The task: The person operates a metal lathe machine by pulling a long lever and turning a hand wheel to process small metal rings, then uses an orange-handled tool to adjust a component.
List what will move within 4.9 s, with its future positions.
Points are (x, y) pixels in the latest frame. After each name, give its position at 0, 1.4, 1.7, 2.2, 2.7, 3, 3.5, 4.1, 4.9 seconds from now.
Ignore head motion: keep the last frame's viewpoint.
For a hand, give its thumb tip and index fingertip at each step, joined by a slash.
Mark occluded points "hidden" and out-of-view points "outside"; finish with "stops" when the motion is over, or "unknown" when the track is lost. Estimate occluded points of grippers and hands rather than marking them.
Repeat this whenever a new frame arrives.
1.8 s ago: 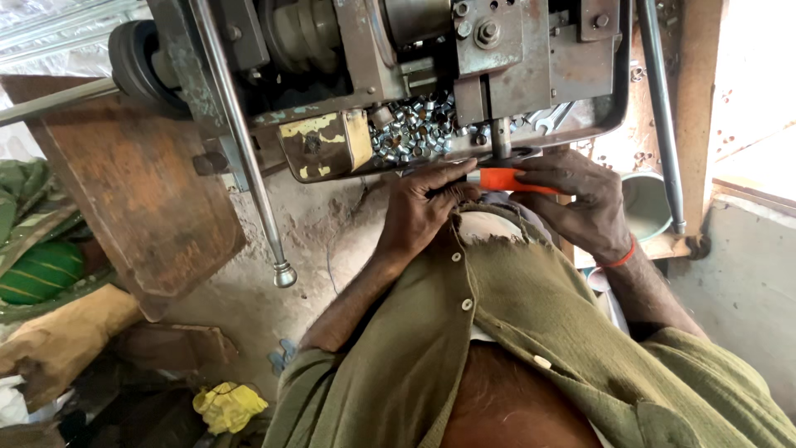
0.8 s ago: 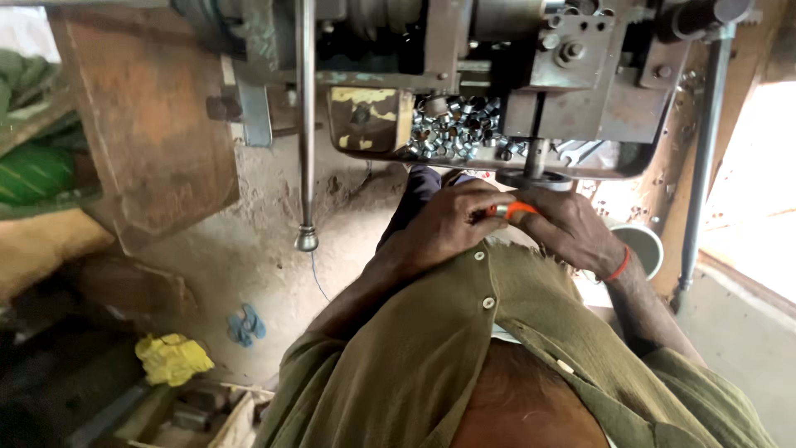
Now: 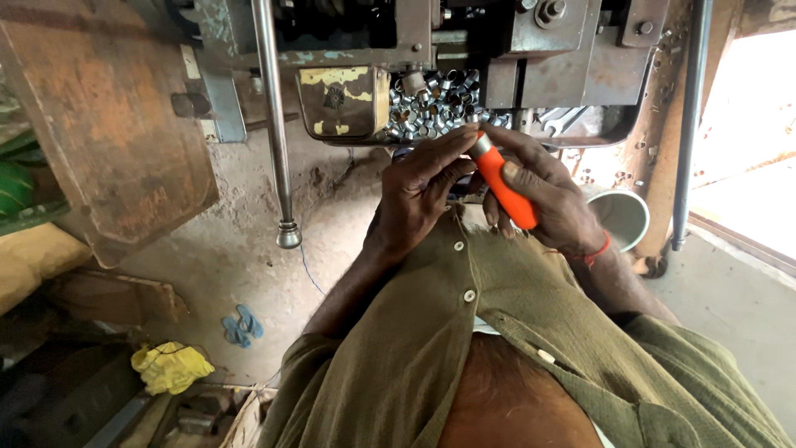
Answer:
orange-handled tool: (502, 182) (483, 195) (483, 195) (479, 171) (498, 174) (488, 171) (495, 166) (496, 164) (491, 174)
left hand: (465, 167)/(472, 134) (463, 219)/(463, 184) (467, 222)/(467, 189) (464, 187)/(461, 151) (469, 166)/(457, 160) (473, 166)/(456, 168) (480, 157)/(466, 161) (476, 157)/(466, 157) (486, 172)/(470, 165)
right hand: (510, 166)/(487, 131) (481, 186)/(491, 191) (489, 186)/(490, 181) (484, 182)/(482, 172) (484, 165)/(475, 169) (493, 189)/(478, 171) (499, 185)/(485, 158) (498, 182)/(484, 154) (502, 184)/(480, 167)

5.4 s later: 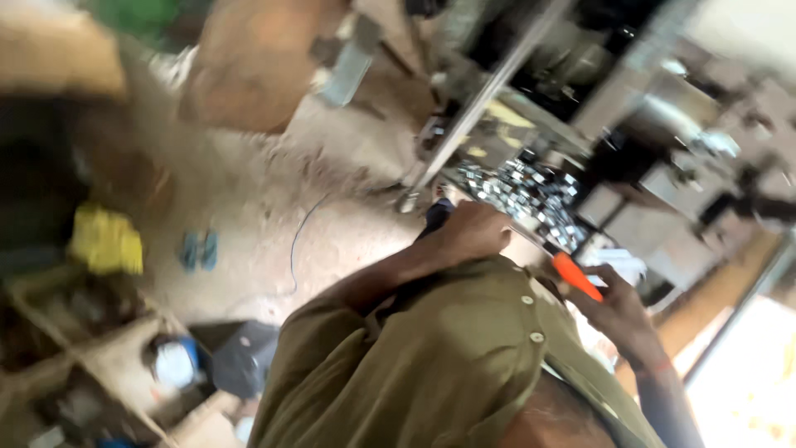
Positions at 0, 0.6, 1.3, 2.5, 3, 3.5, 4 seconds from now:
orange-handled tool: (575, 274) (548, 284) hidden hidden hidden hidden hidden
long steel lever with knob: (495, 85) (495, 85) (495, 85) (570, 56) (580, 66) stops
short steel tube: hidden hidden (678, 274) (610, 312) (667, 259) (723, 179) (695, 178)
left hand: (505, 233)/(498, 230) (465, 224)/(464, 208) (411, 212)/(405, 194) (422, 172)/(411, 159) (427, 173)/(419, 151) stops
right hand: (566, 293)/(572, 276) (548, 285)/(544, 286) (586, 260)/(593, 257) (585, 326)/(581, 323) (639, 273)/(637, 273) (680, 196)/(745, 189) (675, 195)/(687, 210)

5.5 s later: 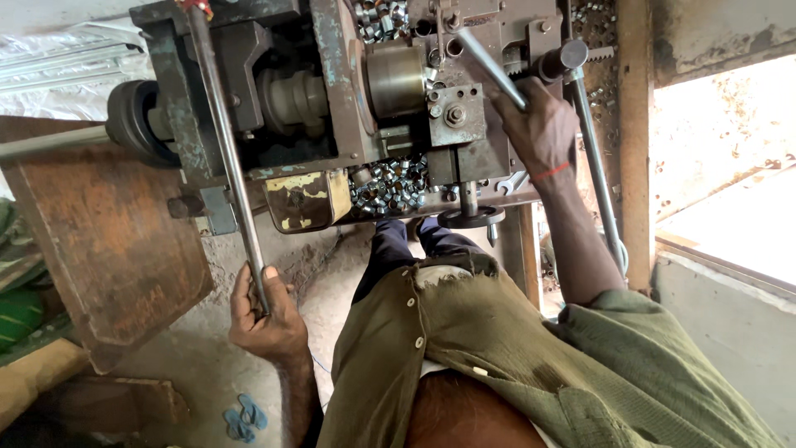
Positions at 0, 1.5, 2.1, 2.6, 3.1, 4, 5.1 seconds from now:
long steel lever with knob: (229, 159) (235, 157) (239, 160) (241, 162) (236, 160) (239, 163) (264, 178)
short steel tube: (491, 68) (474, 55) (471, 59) (467, 56) (457, 47) hidden hidden
left hand: (270, 272)/(250, 263) (273, 273)/(252, 263) (275, 274)/(255, 264) (278, 275)/(257, 267) (277, 277)/(255, 270) (281, 278)/(260, 271) (287, 271)/(272, 258)
right hand: (500, 91)/(517, 89) (483, 78)/(492, 57) (483, 82)/(500, 59) (485, 64)/(511, 55) (475, 56)/(490, 31) unknown

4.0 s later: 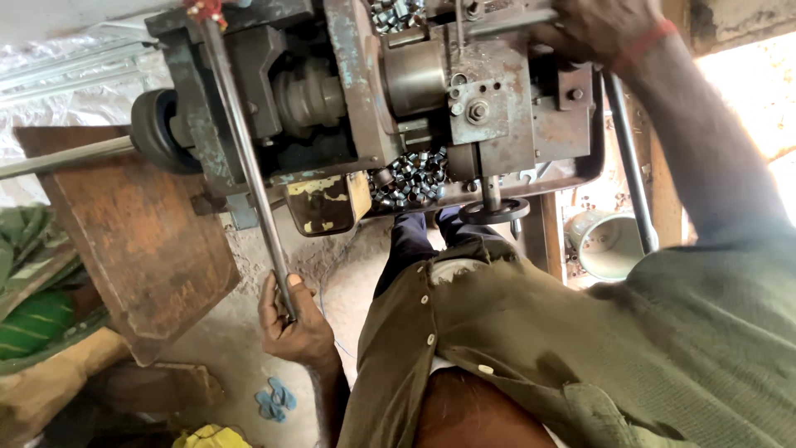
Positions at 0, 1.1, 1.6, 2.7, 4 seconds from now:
long steel lever with knob: (247, 167) (273, 183) (257, 212) hidden (511, 30)
left hand: (296, 280)/(275, 273) (301, 274)/(286, 261) (311, 284)/(291, 264) outside (556, 147)/(547, 122)

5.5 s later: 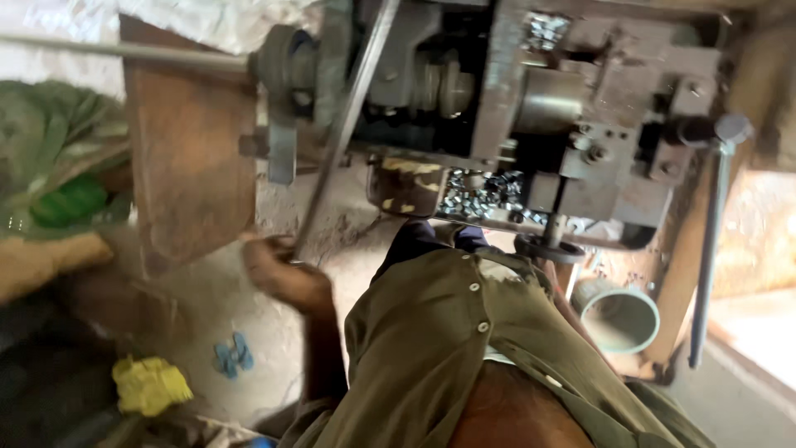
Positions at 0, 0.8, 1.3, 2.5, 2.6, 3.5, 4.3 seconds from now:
long steel lever with knob: (348, 118) (337, 116) (282, 129) (360, 136) (358, 135) (324, 125) (281, 123)
left hand: (255, 245)/(258, 234) (225, 241)/(244, 229) (158, 247)/(183, 237) (300, 265)/(299, 259) (287, 263)/(306, 264) (222, 244)/(243, 244) (149, 234)/(174, 230)
right hand: (508, 242)/(507, 237) (515, 254)/(515, 251) (513, 262)/(513, 265) (515, 254)/(514, 259) (516, 254)/(515, 259) (515, 261)/(513, 258) (498, 257)/(497, 267)

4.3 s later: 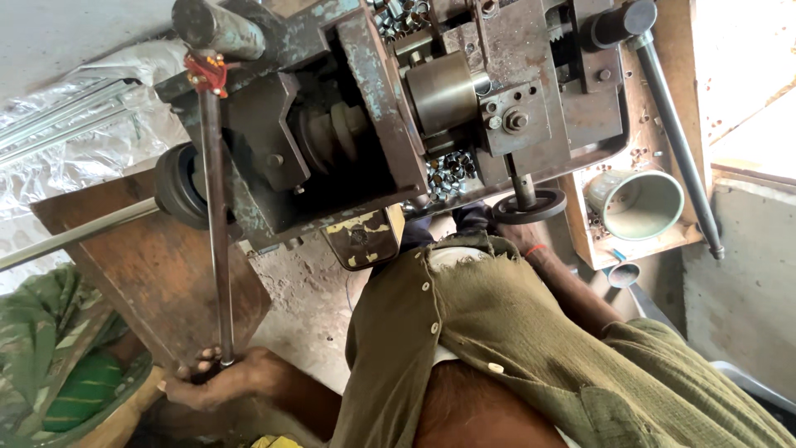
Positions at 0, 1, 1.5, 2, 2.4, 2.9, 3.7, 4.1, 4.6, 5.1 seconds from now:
left hand: (165, 391)/(185, 370) (156, 389)/(178, 376) (160, 388)/(183, 376) (157, 387)/(181, 375) (158, 387)/(183, 374) (160, 387)/(185, 372) (161, 389)/(184, 375) (159, 387)/(178, 373) (185, 379)/(191, 372) (154, 385)/(181, 373)
right hand: (487, 215)/(491, 222) (521, 235)/(520, 251) (527, 210)/(528, 202) (546, 206)/(523, 225) (578, 197)/(544, 213) (590, 188)/(560, 218) (587, 183)/(559, 213) (515, 199)/(512, 203) (537, 211)/(542, 207) (528, 224)/(519, 221)

